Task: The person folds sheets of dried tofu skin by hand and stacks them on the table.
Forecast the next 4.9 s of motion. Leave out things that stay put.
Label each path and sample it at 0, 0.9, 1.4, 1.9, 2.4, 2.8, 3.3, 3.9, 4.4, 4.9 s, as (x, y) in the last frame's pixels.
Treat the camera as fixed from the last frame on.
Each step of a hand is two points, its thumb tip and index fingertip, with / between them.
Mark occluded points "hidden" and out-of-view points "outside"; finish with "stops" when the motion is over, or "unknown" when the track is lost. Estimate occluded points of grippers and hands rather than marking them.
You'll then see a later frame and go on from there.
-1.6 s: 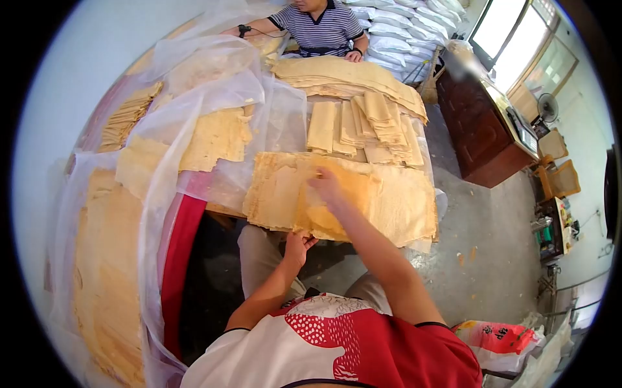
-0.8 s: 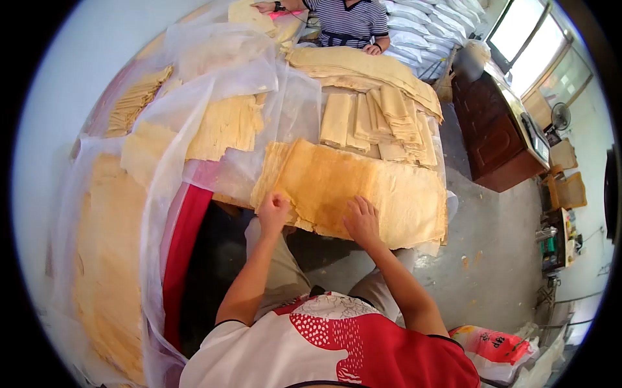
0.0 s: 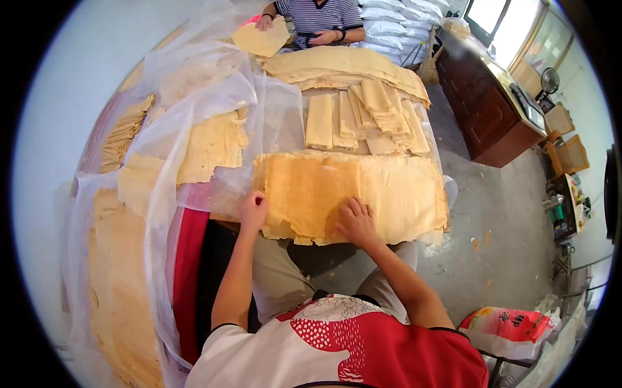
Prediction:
golden tofu skin sheet: (311, 197) (310, 198) (314, 197) (337, 196) (340, 197) (346, 192) (355, 196) (352, 203) stops
left hand: (263, 197)/(261, 198) (315, 237)/(317, 210) (311, 246)/(320, 212) (331, 229)/(333, 216) (322, 216)/(329, 213) (327, 214)/(330, 210) (314, 198)/(315, 193) (313, 200)/(310, 195) (341, 238)/(349, 217) (344, 234)/(348, 210)
right hand: (338, 223)/(343, 204) (333, 211)/(339, 190) (355, 220)/(359, 214) (386, 201)/(390, 185) (340, 233)/(334, 218) (342, 226)/(341, 221) (369, 209)/(370, 218) (376, 222)/(379, 219) (378, 223)/(378, 226) (385, 223)/(389, 218)

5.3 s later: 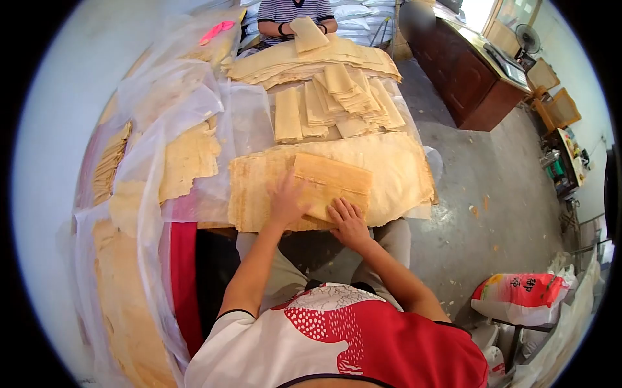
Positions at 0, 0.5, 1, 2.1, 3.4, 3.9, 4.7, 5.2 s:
golden tofu skin sheet: (330, 189) (330, 189) (322, 194) (325, 190) (286, 107) stops
golden tofu skin sheet: (394, 173) (394, 173) (394, 173) (394, 173) (394, 173) (296, 196) (288, 210) (329, 190)
left hand: (310, 201)/(306, 179) (305, 210)/(309, 196) (299, 192)/(295, 193) (319, 192)/(315, 174) (288, 163)/(281, 154) (241, 216)/(235, 210) (296, 210)/(294, 201) (254, 191)/(262, 186)
right hand: (333, 228)/(332, 206) (340, 214)/(334, 200) (357, 191)/(361, 192) (334, 190)/(342, 170) (346, 188)/(354, 171) (314, 229)/(315, 205) (287, 199)/(283, 194) (336, 218)/(327, 220)

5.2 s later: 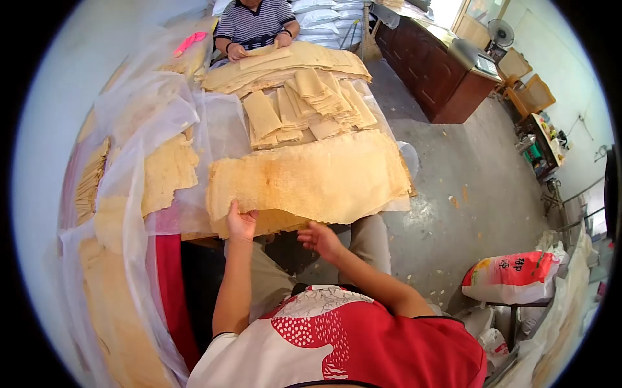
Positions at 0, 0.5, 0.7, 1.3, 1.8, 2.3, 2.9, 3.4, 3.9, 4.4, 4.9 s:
golden tofu skin sheet: (309, 182) (264, 186) (289, 181) (292, 187) (290, 186) (304, 184) (319, 181) (248, 173) (209, 191) (217, 190) (236, 186)
small pale tofu skin piece: (112, 221) (112, 221) (112, 221) (112, 221) (113, 217) (222, 150) (285, 186) hidden hidden hidden hidden
left hand: (237, 197)/(243, 192) (232, 215)/(231, 211) (200, 211)/(189, 203) (117, 198)/(100, 193) (107, 225)/(98, 224) (218, 163)/(217, 129) (271, 200)/(278, 183) (256, 199)/(259, 192) (220, 208)/(217, 199) (216, 208)/(218, 204) (281, 231)/(279, 208)
right hand: (319, 217)/(310, 220) (379, 176)/(374, 174) (382, 180)/(377, 178) (386, 183)/(385, 181) (381, 187)/(390, 174) (379, 192)/(381, 185) (383, 192)/(388, 183) (256, 208)/(246, 192) (242, 237)/(230, 222) (286, 211)/(283, 190) (288, 211)/(285, 190)

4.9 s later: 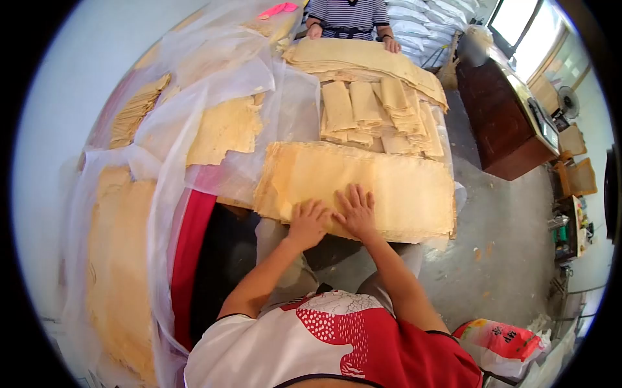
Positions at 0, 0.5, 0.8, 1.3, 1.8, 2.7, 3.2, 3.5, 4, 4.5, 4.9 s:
golden tofu skin sheet: (326, 184) (322, 187) (319, 187) (324, 182) (327, 188) (369, 172) (346, 201) (344, 193) (342, 187) (344, 185) (340, 194)
left hand: (323, 229)/(330, 207) (276, 214)/(284, 205) (279, 197)/(280, 191) (298, 216)/(301, 215) (300, 216)/(301, 214) (340, 187)/(346, 179) (308, 216)/(318, 206) (311, 214)/(316, 202) (313, 196)/(305, 182) (334, 215)/(336, 195) (309, 199)/(310, 193)
right hand: (337, 212)/(340, 191) (311, 226)/(317, 203) (300, 220)/(303, 204) (311, 194)/(316, 194) (329, 193)/(334, 191) (382, 202)/(393, 192) (388, 226)/(391, 207) (387, 230)/(382, 214) (375, 203)/(378, 208) (357, 209)/(364, 190) (371, 210)/(374, 208)

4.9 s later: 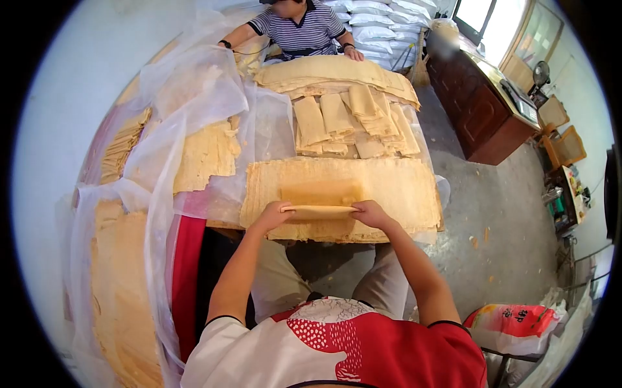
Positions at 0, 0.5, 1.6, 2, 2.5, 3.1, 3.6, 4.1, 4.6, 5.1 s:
golden tofu skin sheet: (321, 204) (322, 203) (318, 208) (322, 128) (311, 118) stops
golden tofu skin sheet: (389, 189) (389, 189) (389, 189) (389, 189) (389, 189) (328, 200) (330, 198) (324, 199) stops
left hand: (291, 212)/(292, 206) (294, 194)/(286, 185) (301, 198)/(302, 193) (308, 139)/(307, 137) (285, 220)/(281, 209) (263, 220)/(259, 215) (265, 225)/(263, 219) (264, 228)/(262, 223) (264, 215)/(260, 217) (267, 207)/(267, 209)
right hand: (352, 214)/(355, 212) (355, 192)/(360, 195) (346, 208)/(353, 189) (353, 203)/(362, 186) (351, 207)/(357, 191) (304, 237)/(306, 216) (286, 232)/(287, 226) (291, 215)/(293, 216) (284, 231)/(285, 222) (284, 227)/(284, 223)

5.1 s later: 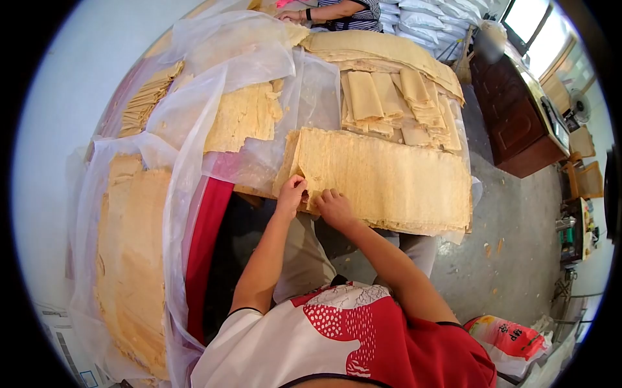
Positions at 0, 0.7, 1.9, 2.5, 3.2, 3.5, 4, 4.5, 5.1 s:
golden tofu skin sheet: (379, 179) (377, 182) (374, 177) (375, 170) (386, 144) (390, 150) (396, 161) (442, 162) (460, 172)
left hand: (306, 179)/(306, 182) (314, 199)/(305, 182) (316, 185)/(317, 174) (311, 184)/(312, 174) (340, 174)/(339, 152) (366, 209)/(373, 196) (376, 184)/(375, 175) (383, 205)/(384, 174) (406, 152)/(407, 152)
right hand: (321, 203)/(322, 199) (327, 192)/(331, 190) (339, 183)/(346, 171) (345, 160)/(344, 157) (409, 145)/(402, 143) (414, 135)/(408, 134) (386, 169)/(380, 155) (397, 160)/(401, 142) (407, 197)/(415, 186)

